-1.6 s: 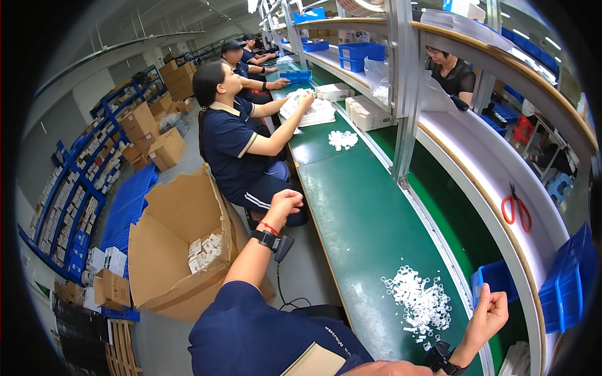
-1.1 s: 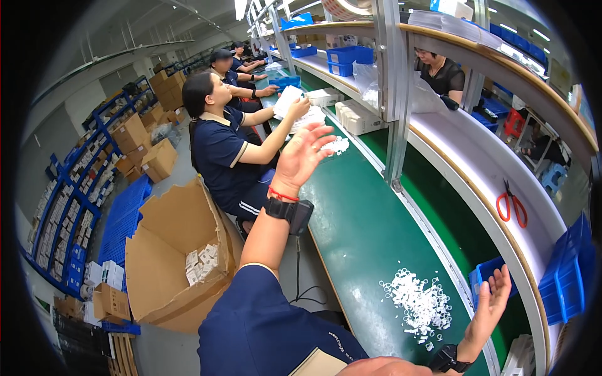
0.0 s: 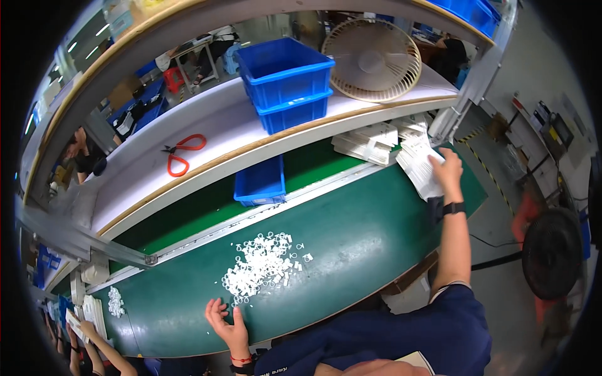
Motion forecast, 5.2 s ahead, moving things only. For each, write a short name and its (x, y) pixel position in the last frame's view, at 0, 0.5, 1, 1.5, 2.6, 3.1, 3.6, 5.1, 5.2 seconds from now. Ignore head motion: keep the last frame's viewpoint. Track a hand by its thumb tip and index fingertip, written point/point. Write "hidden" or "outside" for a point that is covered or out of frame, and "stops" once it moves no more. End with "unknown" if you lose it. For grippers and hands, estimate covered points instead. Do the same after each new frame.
bundle of flat white battery boxes: (420, 166) hidden hidden hidden (361, 221) (363, 258) (354, 249) (339, 261) (336, 262)
white paper band: (420, 162) hidden hidden hidden hidden hidden hidden (478, 253) (471, 262)
left hand: (235, 310)/(219, 301) (244, 307)/(229, 300) (269, 295)/(265, 288) outside/(98, 371) (373, 235)/(368, 230) (361, 239)/(358, 237) (350, 240)/(343, 234) (343, 279)/(327, 230) (344, 280)/(328, 230)
right hand: (429, 160)/(440, 151) (418, 156)/(416, 151) unknown

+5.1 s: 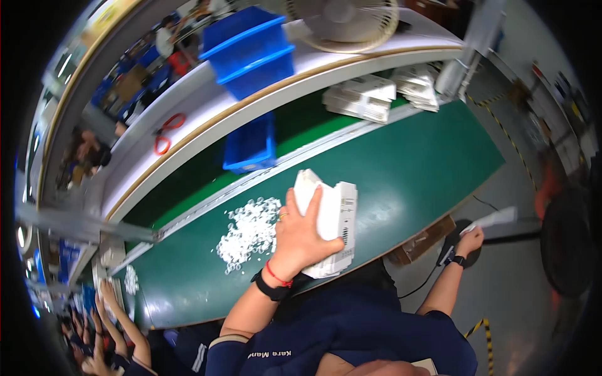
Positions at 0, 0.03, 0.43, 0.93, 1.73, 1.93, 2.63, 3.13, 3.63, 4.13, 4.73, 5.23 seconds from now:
bundle of flat white battery boxes: (325, 224) (320, 225) (311, 223) (315, 219) (305, 218) (308, 219) (312, 216) (312, 215) (319, 211) (323, 210) (305, 238) (269, 231)
left hand: (330, 243)/(311, 190) (332, 244)/(312, 190) (336, 242)/(311, 189) (340, 240)/(309, 187) (329, 237)/(286, 196) (327, 237)/(282, 198) (326, 237)/(290, 201) (327, 238)/(288, 200) (334, 236)/(289, 200) (335, 234)/(290, 196) (341, 227)/(300, 184) (325, 219)/(319, 192)
right hand: (476, 223)/(470, 224) (469, 220)/(462, 222) (445, 207)/(445, 206) (351, 241)/(368, 203) (327, 252)/(350, 185) (338, 250)/(354, 185) (332, 252)/(330, 205) (347, 246)/(337, 201) (355, 238)/(345, 206) (359, 238)/(354, 198) (411, 199)/(418, 169) (368, 166)/(378, 131)

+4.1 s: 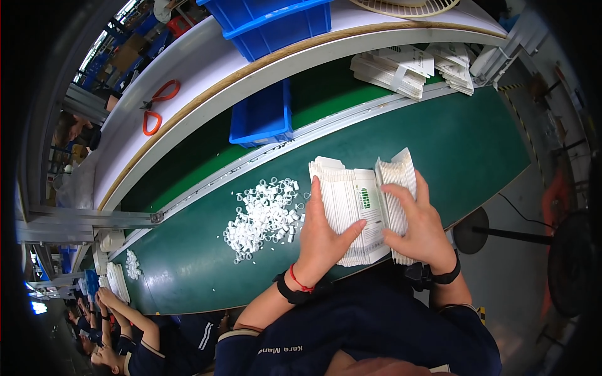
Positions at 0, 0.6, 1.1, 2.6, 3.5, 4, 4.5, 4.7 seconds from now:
bundle of flat white battery boxes: (363, 211) (344, 239) (302, 228) (345, 159) (357, 181) (353, 185) stops
single white battery box: hidden hidden hidden hidden (345, 159) (358, 156) (287, 202) (282, 210)
small white plastic hanging hook: hidden hidden hidden hidden hidden (285, 203) (258, 202) (266, 201)
left hand: (361, 224)/(313, 178) (367, 216)/(324, 163) (355, 211)/(349, 177) (311, 208)/(300, 175) (303, 214)/(303, 211) (293, 209)/(293, 199) (264, 206)/(259, 199) (264, 208)/(263, 202)
right hand: (388, 233)/(389, 187) (451, 198)/(459, 163) (408, 153)/(419, 112) (387, 160)/(391, 117) (342, 175)/(355, 130) (363, 150)/(373, 134) (285, 190)/(274, 182) (276, 202)/(273, 196)

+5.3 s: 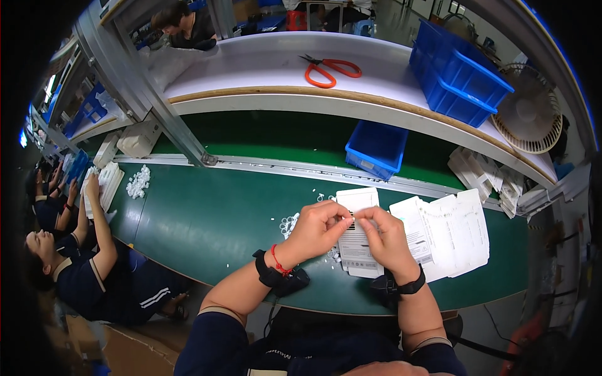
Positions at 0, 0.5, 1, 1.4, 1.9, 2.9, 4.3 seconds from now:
single white battery box: (359, 233) (351, 247) (359, 252) (358, 259) (359, 263) (369, 252) (343, 230)
left hand: (350, 222)/(348, 219) (344, 213)/(343, 213) (352, 213)/(351, 214) (359, 223)/(358, 221) (361, 231)/(360, 228) (360, 226)/(354, 190) (327, 229)/(367, 200)
right hand: (363, 223)/(362, 210) (355, 237)/(351, 224) (358, 236)/(352, 219) (370, 224)/(369, 219) (368, 226)/(375, 217) (385, 208)/(383, 208) (355, 245)/(349, 247)

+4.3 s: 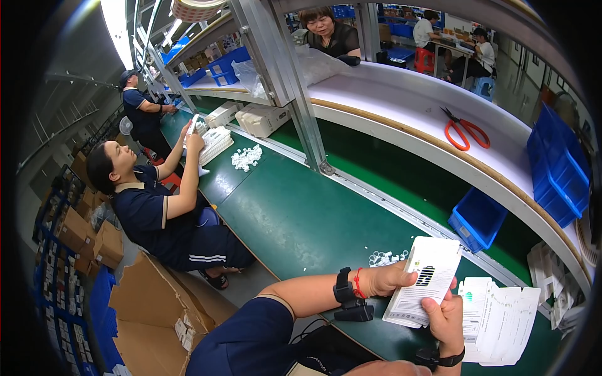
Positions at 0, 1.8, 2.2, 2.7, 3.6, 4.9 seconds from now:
single white battery box: (423, 282) (446, 270) (439, 289) (417, 268) (411, 268) (420, 264)
left hand: (416, 276)/(452, 264) (435, 268)/(438, 278) (430, 286)/(420, 291) (425, 298)/(445, 237) (420, 289)/(451, 247) (416, 285)/(433, 236)
right hand: (425, 300)/(419, 299) (438, 291)/(433, 285) (478, 281)/(468, 273) (434, 288)/(432, 279) (442, 288)/(450, 262) (432, 288)/(457, 261)

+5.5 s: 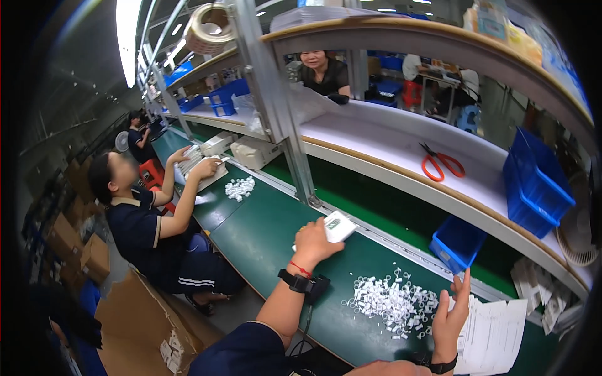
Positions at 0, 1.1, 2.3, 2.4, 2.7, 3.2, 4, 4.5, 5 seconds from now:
single white battery box: (326, 234) (288, 229) stops
left hand: (343, 247)/(324, 222) (350, 190)/(289, 148) (349, 208)/(280, 162) (348, 207)/(282, 161) (352, 200)/(287, 153) (401, 254)/(413, 233) (411, 236)/(396, 162) (318, 168)/(254, 132) (303, 169)/(233, 142)
right hand: (445, 296)/(468, 271) (436, 295)/(439, 302) (433, 298)/(435, 304) (433, 298)/(435, 305) (433, 300)/(436, 305) (442, 301)/(449, 304) (450, 314)/(466, 303) (452, 321)/(472, 299) (446, 323)/(470, 296)

